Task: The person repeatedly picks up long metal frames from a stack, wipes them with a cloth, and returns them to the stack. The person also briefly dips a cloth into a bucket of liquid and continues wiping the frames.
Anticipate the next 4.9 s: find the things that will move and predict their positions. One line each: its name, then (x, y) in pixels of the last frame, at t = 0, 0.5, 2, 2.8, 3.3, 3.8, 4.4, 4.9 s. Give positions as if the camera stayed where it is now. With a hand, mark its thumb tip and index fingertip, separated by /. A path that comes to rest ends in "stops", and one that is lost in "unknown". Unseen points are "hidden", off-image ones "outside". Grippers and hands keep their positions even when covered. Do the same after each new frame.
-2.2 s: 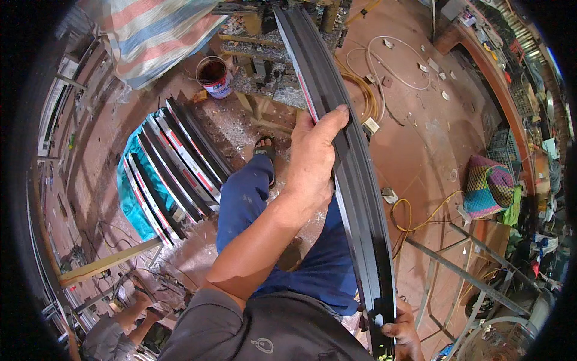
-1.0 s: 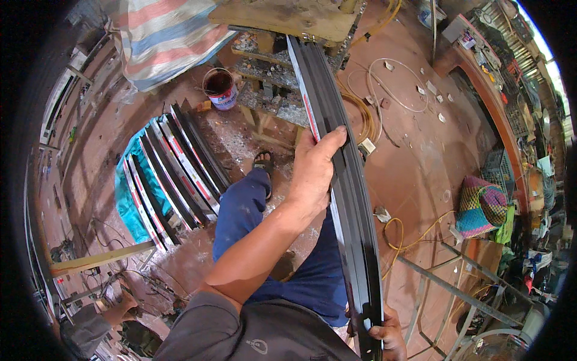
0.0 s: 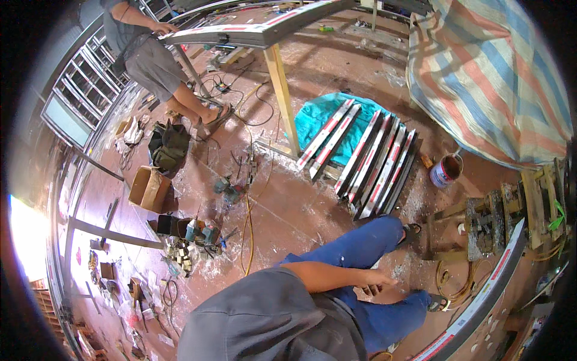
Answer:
long black metal frame with white-red film: (487, 296) (473, 304) (353, 138) (352, 147) stops
long black metal frame with white-red film: (359, 153) (359, 153) (359, 153) (359, 152) (376, 134) (410, 187) (434, 306) (473, 315)
left hand: (396, 283)/(387, 287) (398, 295)/(389, 297) (329, 165)/(321, 156) (334, 181)/(331, 179) (357, 137)/(366, 149) (408, 225)/(404, 227) (464, 260)/(457, 269) (499, 283)/(492, 287)
right hand: (393, 318)/(387, 305) (392, 279)/(386, 264) (405, 290)/(397, 293) (401, 287)/(394, 289) (404, 283)/(399, 284) (416, 256)/(409, 246) outside outside

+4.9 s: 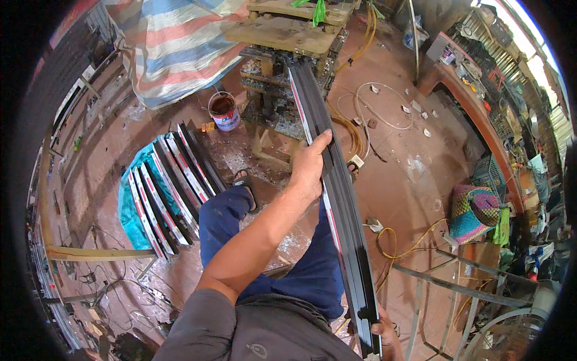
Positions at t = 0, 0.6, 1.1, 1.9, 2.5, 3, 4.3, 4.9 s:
long black metal frame with white-red film: (339, 194) (338, 189) (335, 179) (333, 172) (334, 179) (338, 188) (412, 261) (323, 191)
left hand: (330, 133)/(331, 142) (324, 122)/(330, 131) (316, 99)/(322, 109) (315, 100)/(323, 113) (314, 99)/(321, 114) (277, 197)/(289, 204) (326, 255)/(322, 227) (349, 236)/(346, 220)
right hand: (372, 328)/(360, 299) (378, 321)/(362, 293) (377, 302)/(358, 276) (372, 304)/(360, 274) (369, 305)/(356, 274) (372, 287)/(355, 267) (426, 273)/(403, 251) (343, 311)/(363, 268)

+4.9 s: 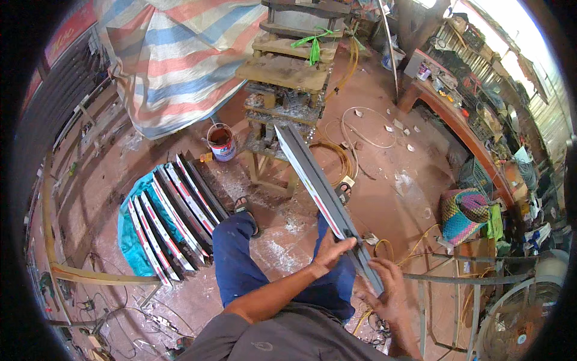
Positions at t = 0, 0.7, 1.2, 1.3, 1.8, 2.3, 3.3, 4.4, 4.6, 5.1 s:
long black metal frame with white-red film: (326, 203) (336, 202) (342, 198) (343, 195) (340, 190) (334, 188) (337, 193) (339, 207) (340, 208) (291, 231)
left hand: (352, 241)/(347, 229) (331, 200)/(340, 208) (329, 182)/(340, 192) (325, 172)/(337, 184) (321, 165)/(331, 177) (324, 167)/(333, 178) (327, 168)/(333, 174) (280, 250)/(283, 253) (281, 251)/(284, 255) (324, 282)/(332, 262)
right hand: (358, 302)/(369, 262) (377, 305)/(365, 285) (386, 307)/(371, 283) (386, 304)/(370, 281) (380, 303)/(366, 279) (382, 303)/(366, 280) (380, 296)/(365, 285) (384, 289)/(366, 276) (383, 300)/(367, 283) (357, 304)/(345, 284)

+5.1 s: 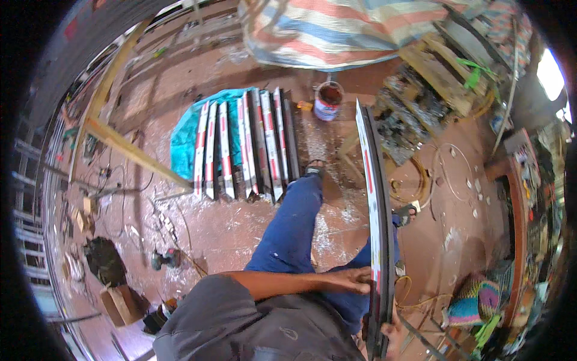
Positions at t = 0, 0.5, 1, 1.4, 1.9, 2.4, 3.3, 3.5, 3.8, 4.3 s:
long black metal frame with white-red film: (379, 221) (247, 143) (217, 142) stops
wire-handled cloth swab: hidden hidden hidden hidden (326, 96) (331, 101) (334, 106) stops
left hand: (368, 285)/(380, 271) (253, 163)/(242, 165) (224, 163)/(211, 160) (315, 96)/(312, 86) (317, 100)/(313, 101) (323, 108)/(321, 107) (332, 118)/(327, 121) (338, 116)/(338, 121) (335, 119)/(337, 122) (341, 118)/(336, 121)
right hand: (386, 323)/(382, 299) (364, 228)/(362, 224) (359, 226)/(361, 225) (348, 217)/(350, 216) (349, 212)/(351, 212) stops

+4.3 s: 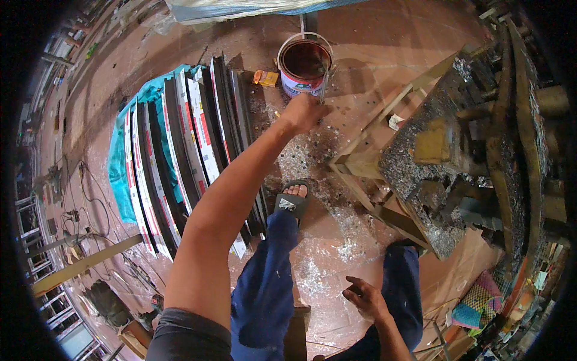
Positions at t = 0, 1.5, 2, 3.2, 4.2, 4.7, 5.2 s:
wire-handled cloth swab: (323, 87) (316, 90) (315, 93) (304, 99) hidden hidden hidden
left hand: (330, 111)/(321, 116) (310, 113)/(307, 120) (305, 112)/(318, 120) (260, 157)/(286, 163) outside unknown

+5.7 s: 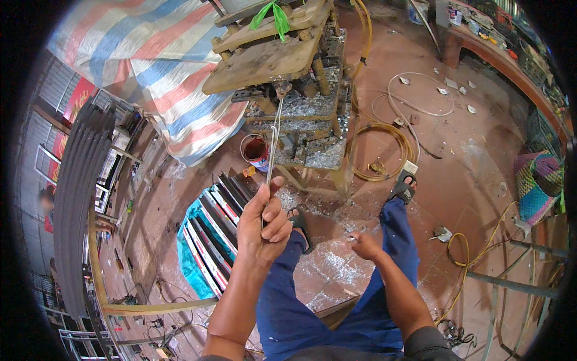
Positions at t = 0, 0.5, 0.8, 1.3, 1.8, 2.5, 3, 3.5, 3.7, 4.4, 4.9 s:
wire-handled cloth swab: (275, 133) (274, 134) (272, 139) (267, 128) (259, 130) (263, 138) (252, 130) (264, 136) (263, 126) (228, 191) (250, 161)
left hand: (258, 186)/(278, 179) (260, 185)/(278, 174) (259, 190)/(256, 169) (247, 181)/(246, 163) (241, 173)/(235, 174) (243, 183)/(240, 184) (235, 172)/(231, 170) (244, 191)/(242, 192) (243, 171)/(241, 169) (231, 213)/(233, 216) (252, 165)/(257, 167)

